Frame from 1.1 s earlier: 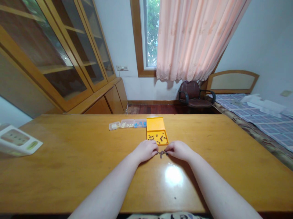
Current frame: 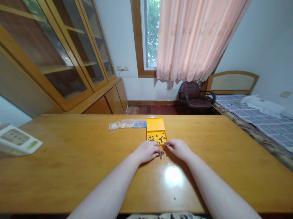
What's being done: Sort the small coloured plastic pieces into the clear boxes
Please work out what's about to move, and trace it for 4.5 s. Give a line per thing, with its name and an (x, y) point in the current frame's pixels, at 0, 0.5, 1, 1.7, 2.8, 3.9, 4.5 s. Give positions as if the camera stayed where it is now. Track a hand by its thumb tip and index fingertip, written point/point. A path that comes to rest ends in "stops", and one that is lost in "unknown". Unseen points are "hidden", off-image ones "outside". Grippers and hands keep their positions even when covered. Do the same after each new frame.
left hand: (159, 155)/(160, 154) (158, 150)/(158, 150) (159, 154)/(160, 154) (159, 155)/(161, 156) (158, 153)/(157, 151) (157, 147)/(156, 148) (160, 158)/(162, 156)
right hand: (166, 146)/(165, 146) (165, 153)/(163, 155) (165, 152)/(164, 155) (164, 152)/(163, 154) (166, 152)/(166, 154) (169, 155)/(168, 154) (170, 155)/(168, 155)

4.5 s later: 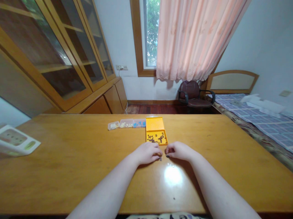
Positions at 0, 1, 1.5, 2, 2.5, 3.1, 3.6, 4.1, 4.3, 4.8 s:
yellow hinged plastic box: (156, 133) (156, 133) (156, 133) (156, 133) (156, 133) (156, 133) (156, 134) (162, 137) (163, 138) (164, 138)
left hand: (159, 157)/(162, 156) (159, 158)/(159, 158) (159, 153)/(161, 150) (159, 157)/(159, 156) (157, 150)/(159, 149) (154, 148)/(148, 126) (154, 146)/(149, 127) (155, 151)/(154, 135) (156, 153)/(156, 135) (156, 153)/(154, 131)
right hand: (169, 155)/(167, 155) (168, 140)/(167, 138) (167, 143)/(165, 143) (167, 142)/(165, 144) (167, 143)/(165, 144) (166, 141)/(166, 133) (166, 140)/(168, 130) unknown

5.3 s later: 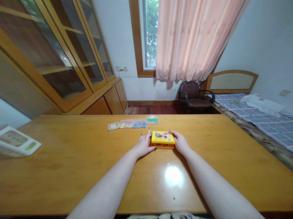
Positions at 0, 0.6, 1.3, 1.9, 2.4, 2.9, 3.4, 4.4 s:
yellow hinged plastic box: (163, 139) (159, 137) (157, 136) stops
clear box of green pieces: (152, 120) (152, 120) (152, 120) (166, 122) (168, 124) (170, 123) (157, 133) (157, 133)
left hand: (156, 148)/(151, 129) (154, 144)/(153, 132) (150, 141)/(152, 132) (151, 141)/(152, 132) (151, 142)/(152, 132) (151, 141)/(152, 132) (143, 134)/(141, 126) (143, 132)/(141, 125)
right hand: (172, 136)/(168, 131) (164, 147)/(164, 132) (159, 126)/(158, 120) (170, 125)/(171, 126) (169, 129)/(170, 119) (170, 127)/(172, 120) (160, 139)/(160, 127) (159, 137)/(160, 127)

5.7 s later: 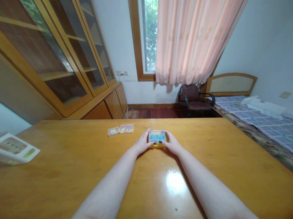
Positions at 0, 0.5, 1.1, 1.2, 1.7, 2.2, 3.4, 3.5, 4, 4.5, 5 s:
clear box of cream pieces: (126, 128) (126, 128) (126, 128) (126, 128) (142, 132) (141, 132) (158, 133) stops
left hand: (153, 143)/(151, 128) (153, 144)/(150, 128) (140, 133)/(136, 125) (136, 134)/(130, 127) (141, 136)/(141, 128) (143, 136)/(142, 130) (155, 138)/(154, 128) (154, 139)/(152, 126) (153, 139)/(152, 126) (153, 139)/(151, 127) (127, 129)/(119, 124)

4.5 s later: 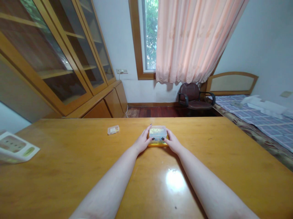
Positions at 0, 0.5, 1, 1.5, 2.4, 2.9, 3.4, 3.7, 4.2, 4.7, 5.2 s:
yellow hinged plastic box: (158, 144) (158, 144) (158, 144) (158, 144) (158, 143) (159, 136) (174, 130) (181, 130) (190, 130) (190, 129) (193, 131)
clear box of green pieces: (157, 140) (157, 140) (157, 140) (157, 140) (157, 140) (160, 134) (176, 130) (183, 129) (192, 129) stops
clear box of blue pieces: (158, 137) (158, 137) (158, 137) (158, 137) (157, 137) (161, 131) (177, 127) (184, 126) (193, 127) stops
clear box of cream pieces: (158, 131) (158, 131) (158, 131) (158, 131) (157, 133) (162, 128) (177, 124) (184, 123) (194, 124) stops
small clear box of pale pieces: (114, 130) (113, 130) (135, 129) (143, 122) (156, 128) (161, 124) (176, 119) (184, 118) (193, 118) stops
left hand: (152, 138)/(151, 126) (126, 128)/(119, 123) (136, 131)/(133, 125) (143, 128)/(138, 119) (141, 129)/(141, 123) (141, 129)/(140, 125) (142, 129)/(141, 126) (142, 129)/(141, 127) (142, 130)/(141, 127) (142, 130)/(141, 127) (144, 131)/(143, 127)
right hand: (162, 138)/(162, 129) (162, 138)/(162, 129) (162, 138)/(162, 129) (162, 138)/(161, 129) (161, 147)/(160, 132) (162, 142)/(168, 127) (171, 135)/(187, 126) (176, 132)/(195, 126) (184, 131)/(205, 127) (185, 130)/(206, 127) (191, 129)/(195, 126)

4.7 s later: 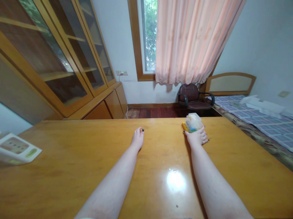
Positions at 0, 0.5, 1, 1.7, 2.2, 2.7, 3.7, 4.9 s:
yellow hinged plastic box: (190, 130) (193, 131) (193, 131) (193, 131) (193, 131) (193, 131) (191, 129) (163, 130)
clear box of green pieces: (193, 128) (193, 129) (194, 130) (194, 130) (194, 130) (194, 130) (193, 129) (163, 128)
clear box of blue pieces: (194, 126) (194, 127) (194, 127) (194, 127) (194, 127) (194, 127) (194, 127) (163, 125)
clear box of cream pieces: (194, 123) (195, 123) (195, 123) (195, 123) (195, 123) (195, 123) (194, 124) (164, 122)
small clear box of pale pieces: (194, 118) (195, 118) (195, 118) (195, 118) (195, 118) (195, 118) (194, 119) (163, 118)
left hand: (142, 130)/(142, 128) (145, 132)/(144, 128) (157, 139)/(158, 134) (156, 138)/(153, 131) (156, 138)/(153, 131) (156, 139)/(154, 132) (137, 131)/(143, 131) unknown
right hand: (185, 130)/(206, 127) (192, 129)/(195, 126) (160, 138)/(159, 133) (159, 138)/(161, 131) (159, 137)/(161, 131) (159, 138)/(160, 132) (187, 132)/(204, 128) (167, 136)/(167, 123)

